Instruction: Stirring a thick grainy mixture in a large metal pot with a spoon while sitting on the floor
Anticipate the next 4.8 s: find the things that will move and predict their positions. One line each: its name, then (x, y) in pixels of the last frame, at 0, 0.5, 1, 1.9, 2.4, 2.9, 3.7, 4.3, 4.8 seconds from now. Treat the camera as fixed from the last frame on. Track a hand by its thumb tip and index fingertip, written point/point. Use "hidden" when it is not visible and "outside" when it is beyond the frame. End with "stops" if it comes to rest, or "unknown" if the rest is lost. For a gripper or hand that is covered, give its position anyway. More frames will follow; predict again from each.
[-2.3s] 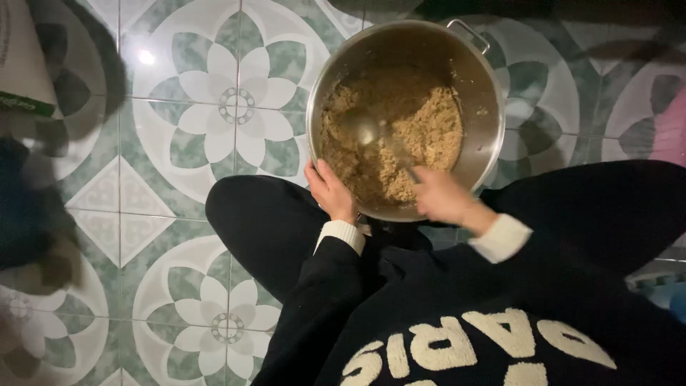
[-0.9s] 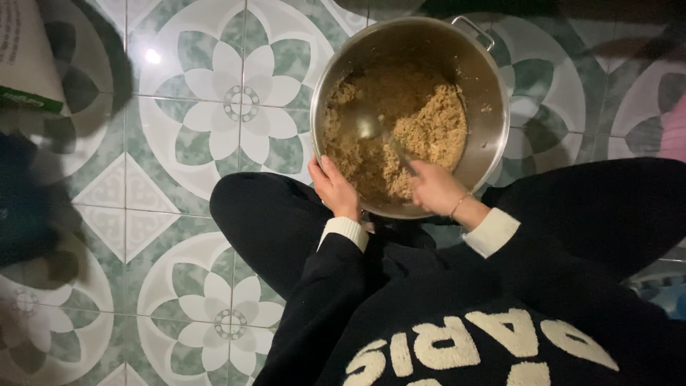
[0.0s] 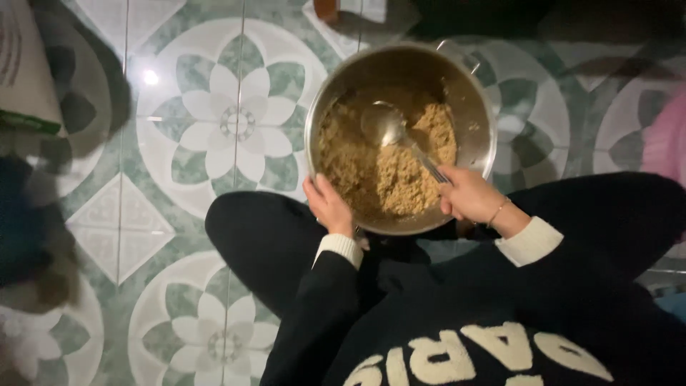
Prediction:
long metal spoon: (416, 152) (407, 132) (398, 137) (371, 161) (431, 138) (388, 150) (392, 124) (451, 138) (414, 200)
right hand: (442, 188)/(432, 169) (412, 164)/(412, 157) (399, 166)/(402, 162) (389, 204)/(385, 181) (484, 164)/(464, 145) (402, 181)/(385, 159) (414, 137)/(389, 120) (463, 153)/(470, 149) (415, 210)/(430, 209)

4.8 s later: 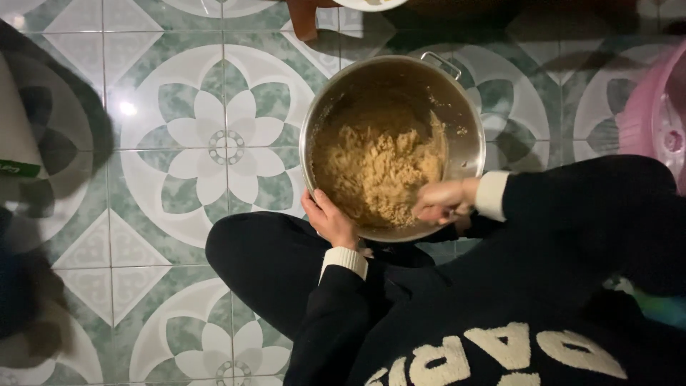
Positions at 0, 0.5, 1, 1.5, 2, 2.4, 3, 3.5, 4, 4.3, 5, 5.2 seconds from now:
long metal spoon: (414, 206) (401, 183) (437, 137) (400, 203) (406, 183) (428, 132) (422, 158) (392, 180) (403, 144) (400, 178) (380, 149) (377, 144)
right hand: (415, 216)/(431, 214) (416, 188)/(410, 190) (452, 156)/(460, 172) (420, 213)/(433, 221) (429, 194)/(430, 196) (461, 171)/(469, 174) (464, 183)/(450, 173) (418, 203)/(403, 192) (430, 187)/(415, 157) (436, 210)/(418, 186) (412, 185)/(395, 159) (409, 177)/(393, 155)

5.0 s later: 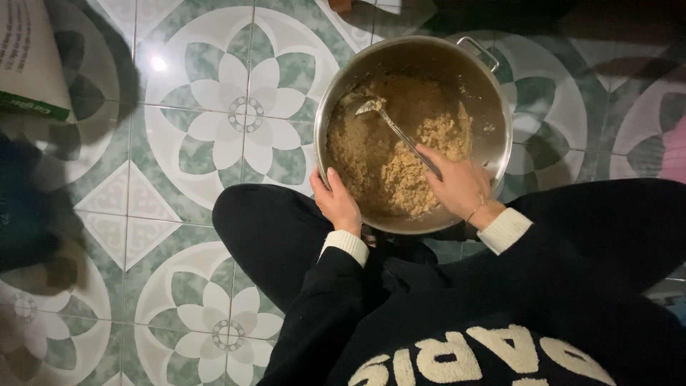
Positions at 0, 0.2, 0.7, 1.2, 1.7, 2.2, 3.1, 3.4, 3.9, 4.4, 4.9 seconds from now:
long metal spoon: (402, 135) (400, 129) (400, 113) (422, 129) (415, 118) (410, 117) (440, 111) (434, 121) (452, 155) (387, 149) (455, 188)
right hand: (430, 176)/(416, 147) (428, 168)/(415, 143) (422, 156)/(412, 128) (451, 172)/(437, 146) (427, 164)/(423, 135) (422, 168)/(421, 133) (433, 160)/(441, 131) (427, 167)/(434, 139) (439, 174)/(440, 170) (392, 176)/(395, 155) (508, 211)/(482, 188)

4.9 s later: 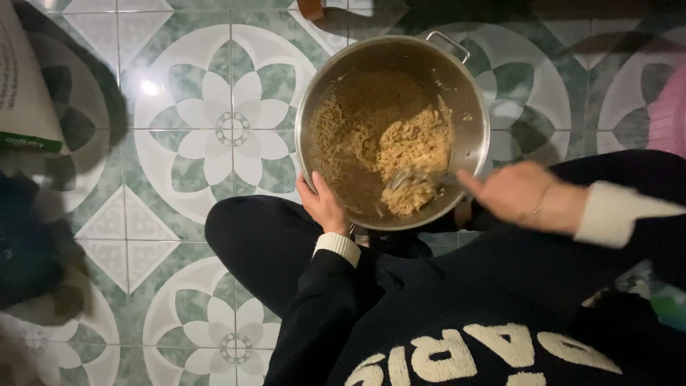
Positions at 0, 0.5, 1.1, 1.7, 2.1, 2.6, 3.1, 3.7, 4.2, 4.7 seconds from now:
long metal spoon: (439, 179) (434, 121) (398, 191) (435, 144) (441, 115) (443, 131) (428, 182) (432, 144) (445, 152) (405, 193)
left hand: (312, 171)/(305, 170) (313, 170)/(306, 170) (307, 176)/(308, 171) (308, 173)/(309, 170) (307, 176)/(305, 168) (307, 171)/(307, 168) (308, 172)/(306, 168) (306, 169)/(303, 166) (293, 141)/(297, 136) (289, 126)/(294, 126)
right hand: (493, 196)/(466, 176) (454, 149)/(453, 134) (401, 211)/(416, 219) (454, 156)/(445, 162) (480, 146)/(462, 124) (468, 141)/(467, 139) (434, 204)/(434, 205) (464, 160)/(442, 147) (471, 170)/(475, 171) (438, 212)/(428, 205)

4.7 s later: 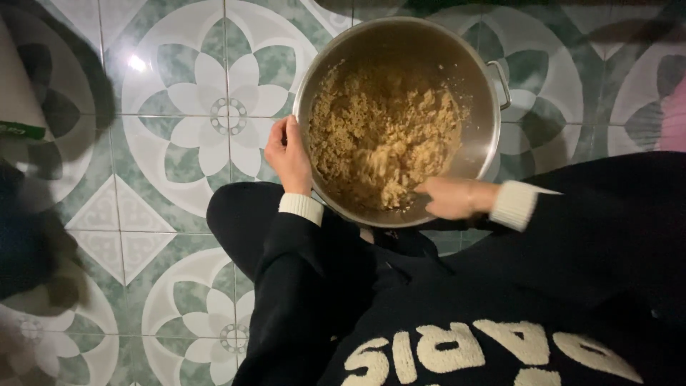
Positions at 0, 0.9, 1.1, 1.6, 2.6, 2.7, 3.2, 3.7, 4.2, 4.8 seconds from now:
long metal spoon: (411, 189) (383, 144) (390, 158) (454, 153) (392, 175) (403, 180) (448, 135) (438, 125) (419, 127) (408, 133)
left hand: (290, 119)/(295, 118) (305, 171)/(295, 159) (304, 166)/(296, 154) (295, 150)/(289, 137) (296, 142)/(294, 128) (295, 142)/(293, 128) (297, 150)/(293, 141) (357, 199)/(333, 199) (302, 150)/(303, 145) (304, 153)/(306, 149)
right hand: (444, 210)/(433, 201) (402, 164)/(397, 159) (410, 179)/(415, 179) (474, 149)/(473, 156) (408, 194)/(423, 198) (423, 200)/(432, 200) (476, 168)/(479, 161) (462, 164)/(458, 139) (426, 168)/(423, 149) (433, 176)/(422, 150)

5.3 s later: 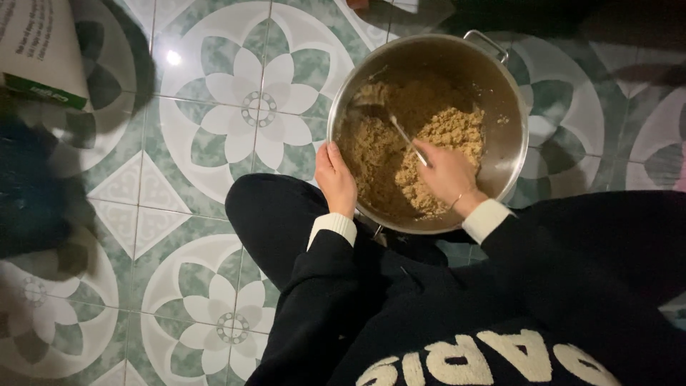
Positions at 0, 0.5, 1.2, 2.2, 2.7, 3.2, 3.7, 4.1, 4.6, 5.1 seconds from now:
long metal spoon: (403, 132) (414, 117) (404, 137) (442, 130) (458, 148) (398, 177) (448, 118) (424, 171) (415, 129) (462, 134)
right hand: (421, 166)/(412, 146) (437, 152)/(422, 128) (424, 176)/(413, 155) (433, 154)/(442, 132) (497, 192)/(481, 163) (440, 203)/(414, 188) (477, 165)/(464, 138) (463, 198)/(474, 201) (449, 163)/(422, 143) (514, 166)/(489, 149)

